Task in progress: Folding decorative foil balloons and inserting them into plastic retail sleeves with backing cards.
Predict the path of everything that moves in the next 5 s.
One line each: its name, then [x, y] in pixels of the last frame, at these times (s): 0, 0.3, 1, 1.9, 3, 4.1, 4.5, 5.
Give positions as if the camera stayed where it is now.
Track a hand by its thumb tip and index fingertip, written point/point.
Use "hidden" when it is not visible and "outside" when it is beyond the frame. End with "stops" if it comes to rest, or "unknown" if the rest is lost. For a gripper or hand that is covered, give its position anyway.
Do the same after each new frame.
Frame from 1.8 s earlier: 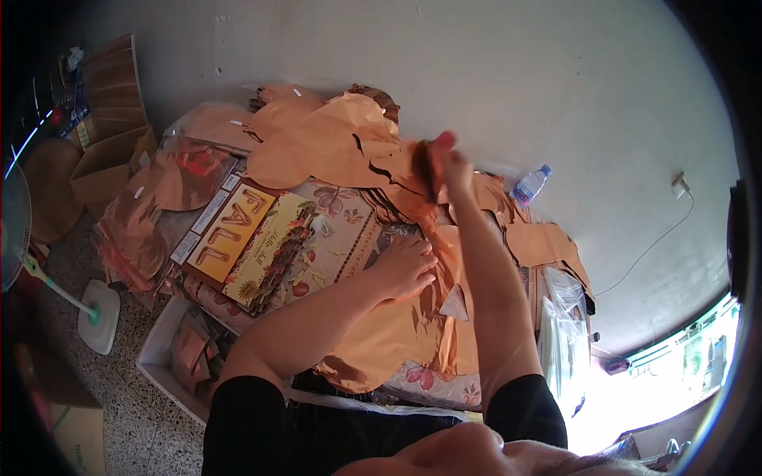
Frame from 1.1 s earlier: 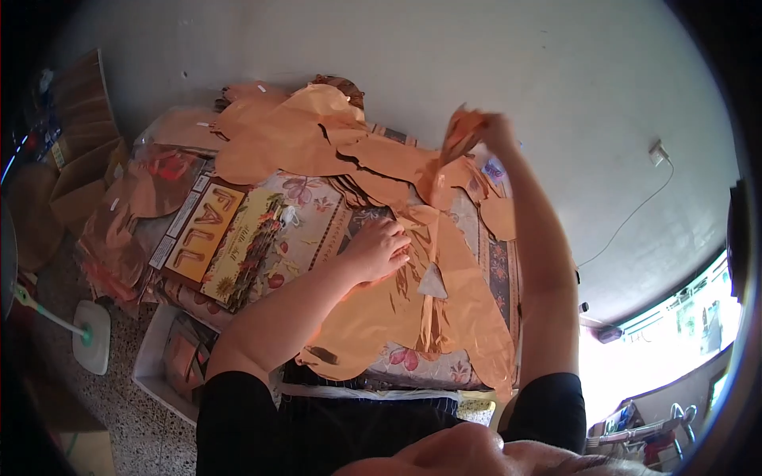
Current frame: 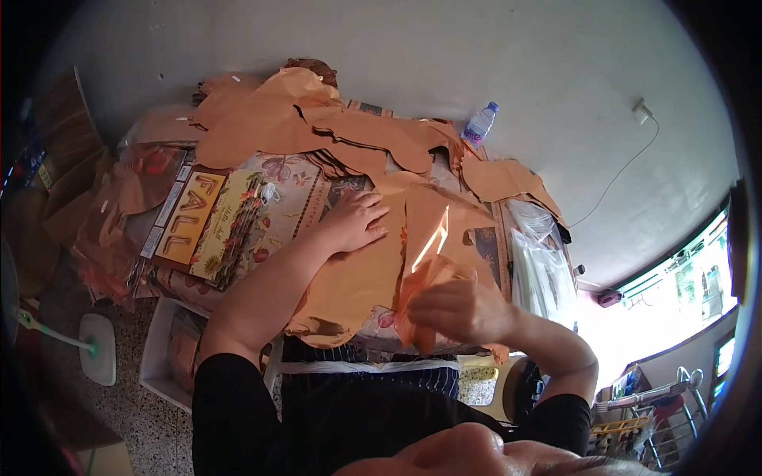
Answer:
copper foil letter balloon: [431, 244] [441, 273] [416, 277] [410, 281] [421, 259] stops
right hand: [432, 326]/[420, 312] [455, 358]/[437, 346] [393, 268]/[403, 226] [392, 274]/[402, 231] [470, 191]/[476, 181] [474, 184]/[471, 182] [465, 172]/[477, 184] [473, 177]/[479, 181]

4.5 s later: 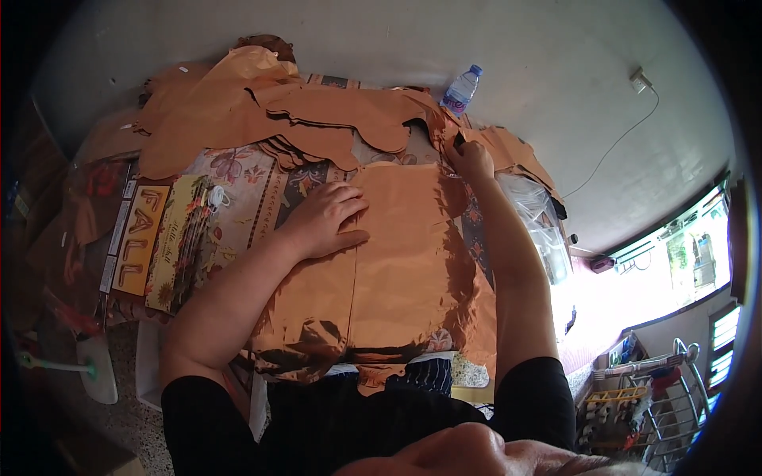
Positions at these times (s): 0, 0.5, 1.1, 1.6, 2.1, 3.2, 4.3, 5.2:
copper foil letter balloon: [500, 148] [498, 146] [496, 147] [480, 144] [542, 133] [426, 254] [427, 264] [425, 254]
right hand: [447, 145]/[461, 157] [457, 150]/[463, 153] [456, 145]/[465, 146] [499, 130]/[499, 133] [605, 103]/[603, 104] [456, 314]/[445, 311] [471, 239]/[471, 235] [488, 385]/[484, 380]

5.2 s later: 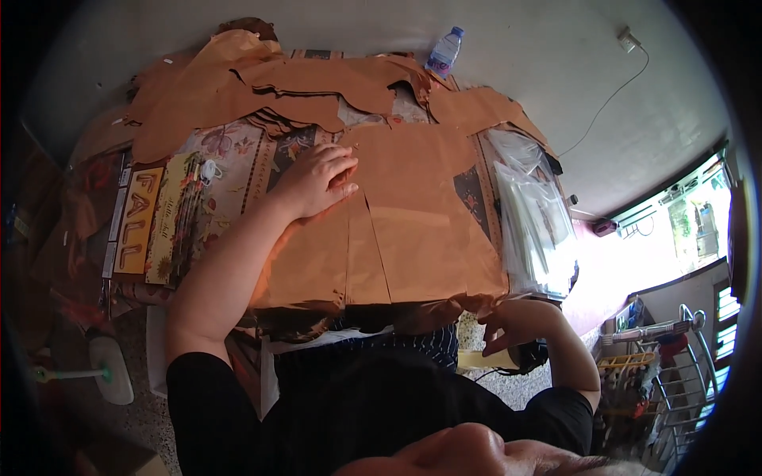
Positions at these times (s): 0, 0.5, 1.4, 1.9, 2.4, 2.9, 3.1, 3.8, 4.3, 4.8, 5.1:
copper foil letter balloon: [417, 208] [416, 215] [391, 216] [377, 217] [375, 218] [373, 217] [374, 216] [404, 210] [472, 204] stops
left hand: [352, 188]/[353, 160] [351, 187]/[351, 160] [346, 179]/[345, 155] [344, 180]/[344, 160] [344, 179]/[345, 152] [344, 180]/[345, 152] [345, 180]/[346, 152] [342, 181]/[343, 159] [340, 166]/[334, 164] [396, 169]/[400, 155] [398, 169]/[400, 155]
right hand: [493, 343]/[489, 338] [447, 258]/[442, 232] unknown

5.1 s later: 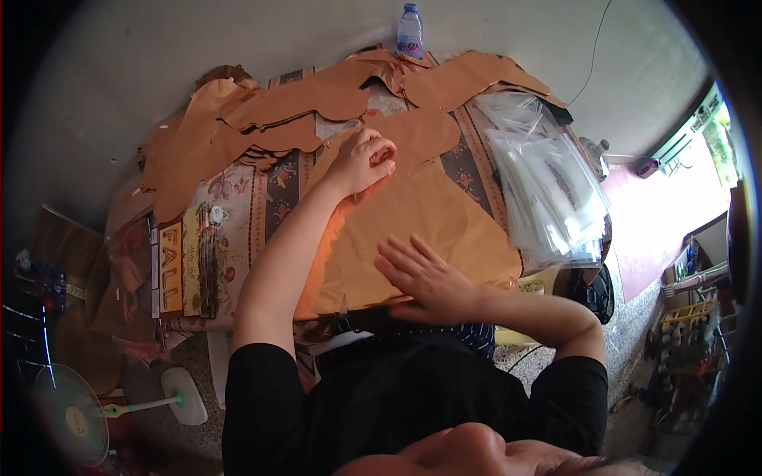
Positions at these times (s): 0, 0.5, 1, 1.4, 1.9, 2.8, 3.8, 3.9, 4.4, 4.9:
stack of copper foil balloons: [375, 232] [375, 232] [396, 234] [383, 236] [373, 249] [381, 234] [377, 232] [378, 239] [376, 245] [372, 235]
left hand: [390, 164]/[389, 150] [390, 164]/[389, 151] [395, 166]/[391, 154] [398, 165]/[395, 151] [392, 163]/[395, 149] [388, 160]/[390, 144] [387, 163]/[388, 153] [384, 160]/[384, 151] [381, 155]/[383, 140] [358, 131]/[369, 119]
right hand: [394, 304]/[383, 258] [476, 252]/[481, 227] [472, 223]/[483, 217] [478, 208]/[478, 195] [378, 228]/[365, 211] [382, 189]/[389, 145] [394, 177]/[398, 146] [387, 190]/[397, 150] [375, 204]/[394, 155] [378, 205]/[393, 157]

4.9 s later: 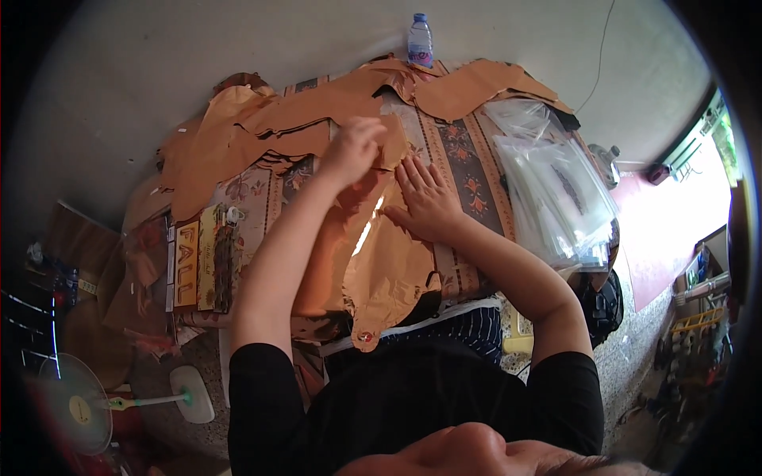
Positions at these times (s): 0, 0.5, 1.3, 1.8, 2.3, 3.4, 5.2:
stack of copper foil balloons: [381, 238] [380, 239] [361, 234] [344, 235] [348, 238] [385, 232] [383, 232]
left hand: [369, 139]/[379, 128] [394, 152]/[401, 139] [332, 188]/[326, 173] [290, 322]/[296, 331] [297, 318]/[292, 312] [372, 227]/[359, 184] [354, 190]/[341, 163]
right hand: [388, 210]/[403, 164] [388, 217]/[400, 169] [387, 225]/[395, 177] [386, 226]/[392, 177] [384, 223]/[390, 175] [397, 221]/[390, 178] [386, 231]/[375, 192]

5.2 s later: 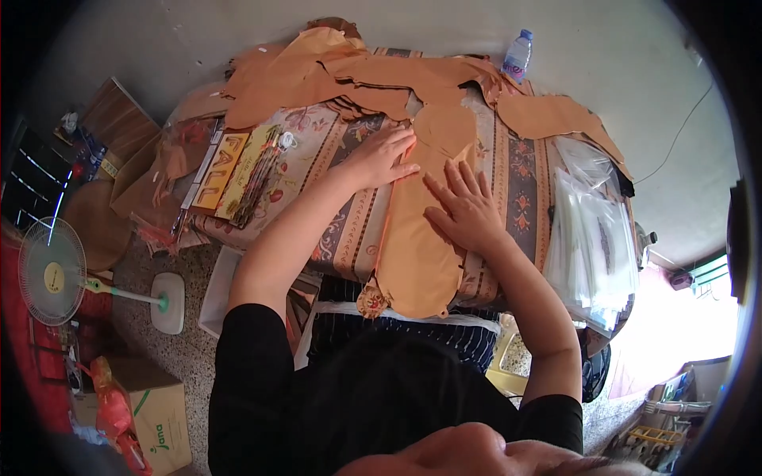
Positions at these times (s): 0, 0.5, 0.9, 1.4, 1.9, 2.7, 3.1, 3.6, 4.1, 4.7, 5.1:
stack of copper foil balloons: [425, 214] [427, 217] [425, 222] [423, 230] [429, 230] [435, 169] [434, 173] [436, 177] [438, 178] [431, 178] [432, 180]
left hand: [413, 164]/[411, 136] [401, 247]/[405, 204] [375, 286]/[393, 252] [393, 242]/[406, 231] [396, 235]/[407, 228] [408, 194]/[404, 195] [391, 181]/[389, 172] [401, 199]/[396, 177] [404, 203]/[407, 186] [402, 214]/[394, 169] [381, 200]/[387, 183]
right hand: [429, 214]/[432, 174] [437, 211]/[433, 175] [436, 218]/[432, 180] [434, 232]/[428, 194] [481, 226]/[467, 200] [457, 190]/[462, 202] [458, 195]/[464, 207] [459, 194]/[464, 205] [458, 194]/[464, 208] [460, 198]/[464, 208] [461, 200]/[463, 208]

